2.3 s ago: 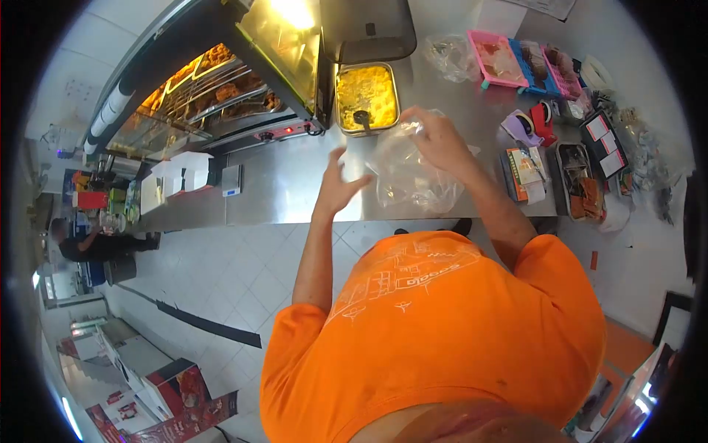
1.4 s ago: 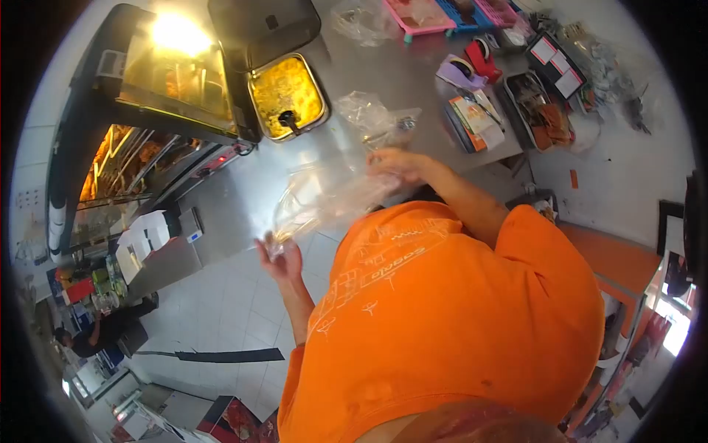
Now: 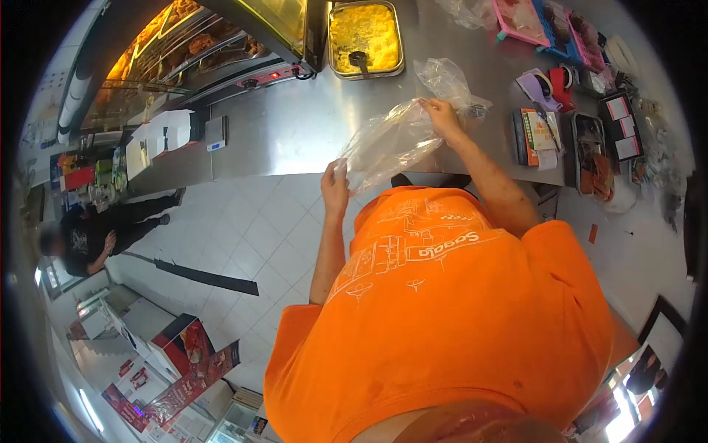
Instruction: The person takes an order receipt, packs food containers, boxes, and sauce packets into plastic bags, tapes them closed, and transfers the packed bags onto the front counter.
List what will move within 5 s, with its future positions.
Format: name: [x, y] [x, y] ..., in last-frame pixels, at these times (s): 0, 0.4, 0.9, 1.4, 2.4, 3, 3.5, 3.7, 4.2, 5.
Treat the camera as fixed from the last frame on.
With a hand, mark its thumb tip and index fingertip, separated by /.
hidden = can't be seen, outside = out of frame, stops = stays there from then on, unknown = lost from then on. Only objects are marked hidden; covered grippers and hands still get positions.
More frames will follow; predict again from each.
clear plastic bag: [387, 144] [384, 145] [390, 136] [401, 124] [436, 127] [387, 154] [374, 142] [377, 143] [370, 138] [364, 127]
stack of food boxes with spoon: [537, 137] [537, 137] [537, 137] [537, 137] [520, 132] [393, 125] [379, 128] [377, 127] [377, 143] [377, 129]
left hand: [348, 164]/[348, 162] [346, 157]/[352, 157] [380, 168]/[377, 144] [429, 131]/[427, 121] [512, 132]/[499, 116] [369, 159]/[374, 160] [350, 151]/[355, 155] [352, 166]/[354, 162] [313, 158]/[310, 155] [360, 164]/[312, 147]
right hand: [415, 110]/[425, 105] [401, 148]/[375, 125] [422, 152]/[389, 117] [553, 102]/[562, 105] [533, 135]/[509, 127] [409, 112]/[390, 116] [384, 125]/[403, 106] [391, 99]/[409, 75] [391, 67]/[397, 58] [427, 96]/[423, 68]

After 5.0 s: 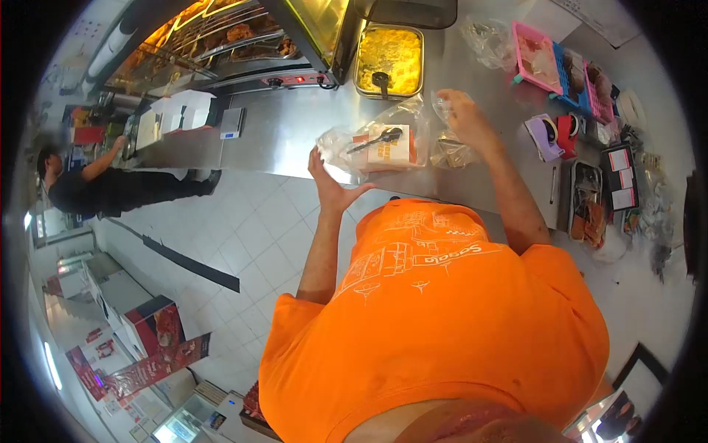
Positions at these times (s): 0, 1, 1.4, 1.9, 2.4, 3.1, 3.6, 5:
clear plastic bag: [376, 142] [413, 130] [531, 146] [593, 153] [483, 162] [521, 173] [516, 173] [509, 170]
stack of food boxes with spoon: [387, 146] [434, 145] [560, 170] [615, 171] [503, 171] [515, 191] stops
left hand: [366, 176]/[325, 151] [394, 100]/[400, 89] [556, 99]/[556, 115] [619, 128]/[606, 119] [496, 161]/[495, 145] [524, 177]/[526, 174] [533, 175]/[529, 179] [526, 171]/[525, 176]
right hand: [438, 124]/[439, 98] [450, 160]/[464, 132] [539, 193]/[579, 190] [613, 181]/[610, 159] [587, 119]/[586, 119] [555, 163]/[553, 160] [545, 182]/[541, 184] [538, 181]/[535, 182]

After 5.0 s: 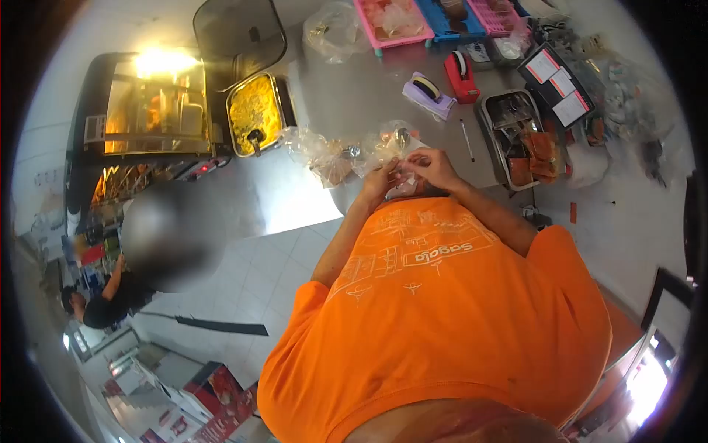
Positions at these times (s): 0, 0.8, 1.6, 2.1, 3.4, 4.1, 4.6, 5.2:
clear plastic bag: [398, 155] [385, 158] stops
white order receipt: hidden hidden [553, 418] [500, 284] [437, 137] [401, 173] [414, 147] [413, 149]
left hand: [393, 158]/[401, 160] [393, 181]/[387, 198] [488, 341]/[485, 337] [514, 270]/[515, 261] [443, 131]/[427, 115] [398, 195]/[396, 202] [423, 173]/[427, 171] [419, 179]/[424, 180]
right hand: [410, 161]/[410, 163] [498, 228]/[499, 225] [543, 425]/[541, 424] [514, 304]/[518, 297] [451, 115]/[454, 111] [396, 138]/[403, 130] [438, 99]/[441, 96] [441, 163]/[442, 168]

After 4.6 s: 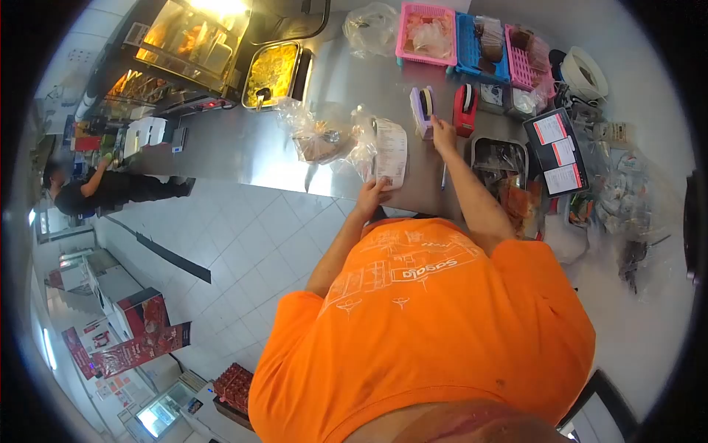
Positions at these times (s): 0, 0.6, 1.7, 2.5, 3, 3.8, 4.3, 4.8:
clear plastic bag: [367, 144] [367, 144] [367, 148] [343, 139] [335, 139] [353, 144] stops
stack of food boxes with spoon: hidden hidden [364, 158] [338, 140] [330, 144] [344, 152] stops
white order receipt: [388, 153] [387, 155] [367, 153] [338, 140] [341, 135] [347, 128] stops
left hand: [384, 178]/[390, 179] [379, 182]/[385, 186] [337, 138]/[334, 128] [289, 104]/[299, 104] [304, 109]/[311, 122] [293, 108]/[300, 104] [288, 116]/[300, 99] [288, 112]/[293, 104]
right hand: [431, 120]/[437, 120] [405, 176]/[405, 181] [353, 122]/[358, 121] [321, 130]/[328, 118] [322, 120]/[327, 116] [316, 110]/[320, 107] [305, 109]/[317, 98] [307, 113]/[314, 100]

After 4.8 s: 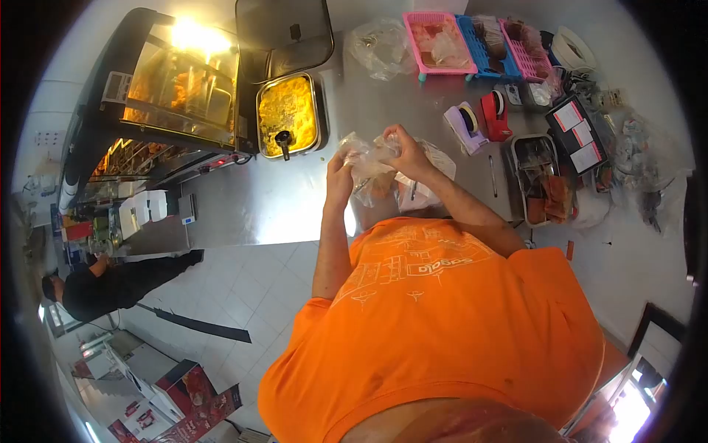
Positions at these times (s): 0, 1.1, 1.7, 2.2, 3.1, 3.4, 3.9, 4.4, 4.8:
clear plastic bag: [420, 177] [416, 180] [421, 179] [423, 186] [437, 162] [470, 132] [563, 277] outside outside
stack of food boxes with spoon: [418, 188] [418, 188] [418, 188] [418, 188] [436, 171] [474, 196] [551, 256] outside outside
small plastic bag of food: [372, 175] [373, 180] [378, 173] [391, 185] [410, 173] [439, 168] [498, 252] [454, 393] [439, 442]
white order receipt: [440, 166] [440, 166] [440, 166] hidden hidden [507, 124] [514, 391] outside outside
left hand: [356, 158]/[358, 147] [354, 159]/[354, 144] [369, 169]/[372, 170] [404, 165]/[410, 146] [422, 145]/[427, 141] [469, 134]/[464, 120] [475, 239]/[489, 224] [471, 364]/[473, 362] outside
right hand: [380, 155]/[385, 139] [379, 159]/[374, 146] [406, 153]/[407, 137] [416, 162]/[417, 154] [445, 171]/[445, 149] [452, 154]/[449, 128] [563, 320]/[575, 308] outside outside

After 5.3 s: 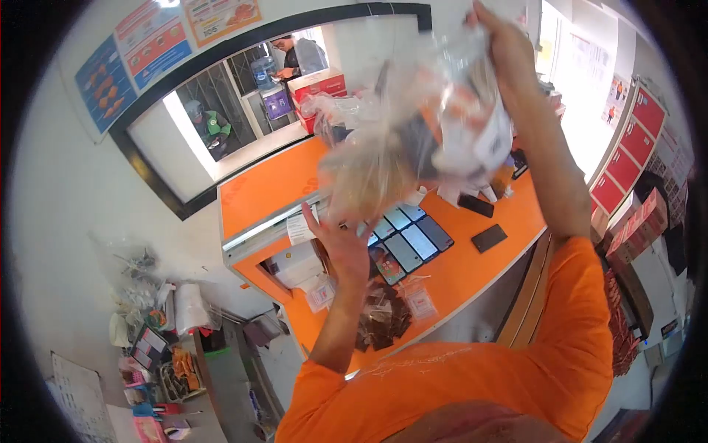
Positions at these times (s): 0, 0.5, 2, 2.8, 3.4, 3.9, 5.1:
clear plastic bag: [465, 116] [486, 74] [464, 92] [460, 106] [471, 107] stops
stack of food boxes with spoon: [459, 127] [487, 82] [462, 100] [459, 112] [468, 112] [468, 112] hidden
small plastic bag of food: [365, 177] [417, 125] stops
white order receipt: [487, 138] [490, 77] [465, 97] [465, 111] [483, 113] stops
stack of white papers: [463, 124] [463, 124] [494, 131] [516, 192] [511, 213] [581, 146] hidden
left hand: [331, 240]/[309, 202] [410, 207]/[399, 195] [499, 147]/[500, 141] [502, 217]/[508, 203] [494, 233]/[495, 219] [571, 198]/[577, 189] [515, 242]/[504, 233]
right hand: [479, 7]/[468, 23] [496, 19]/[491, 25] [467, 51]/[463, 56] [459, 73]/[462, 76] [534, 208]/[526, 226] [596, 163]/[592, 161] [502, 185]/[499, 167]

